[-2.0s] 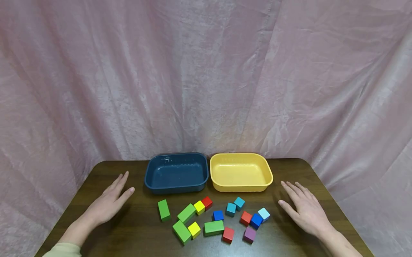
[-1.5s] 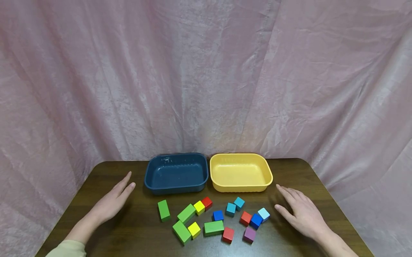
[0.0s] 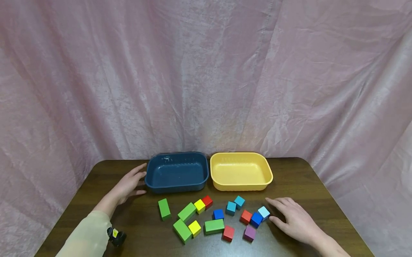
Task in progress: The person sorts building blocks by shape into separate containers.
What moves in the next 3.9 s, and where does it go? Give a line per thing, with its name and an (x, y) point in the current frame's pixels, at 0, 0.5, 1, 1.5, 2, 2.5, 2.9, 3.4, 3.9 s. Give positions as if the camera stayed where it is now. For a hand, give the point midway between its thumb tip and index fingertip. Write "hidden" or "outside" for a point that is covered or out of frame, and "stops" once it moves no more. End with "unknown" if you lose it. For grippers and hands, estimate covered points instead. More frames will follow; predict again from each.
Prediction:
light blue cube: (264, 213) (264, 213) (264, 213) (264, 212) (264, 213) (267, 207) (257, 190) (234, 173) (219, 163)
right hand: (265, 207) (263, 208) (263, 208) (261, 209) (262, 210) (266, 205) (256, 189) (234, 173) (219, 163)

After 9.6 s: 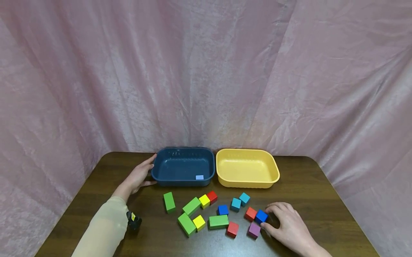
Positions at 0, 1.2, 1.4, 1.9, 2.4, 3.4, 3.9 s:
dark blue cube: (261, 218) (263, 214) (264, 211) (264, 203) (257, 191) (230, 168) (220, 158)
right hand: (259, 219) (263, 216) (265, 213) (264, 204) (257, 191) (231, 168) (220, 157)

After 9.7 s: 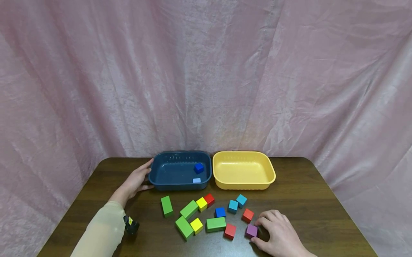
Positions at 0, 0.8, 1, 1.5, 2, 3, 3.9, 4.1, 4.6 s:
purple cube: (252, 231) (252, 232) (253, 230) (255, 211) (250, 197) (234, 174) (225, 160) (223, 157) (218, 155)
right hand: (250, 233) (251, 233) (252, 232) (254, 213) (250, 199) (234, 176) (226, 161) (223, 159) (218, 156)

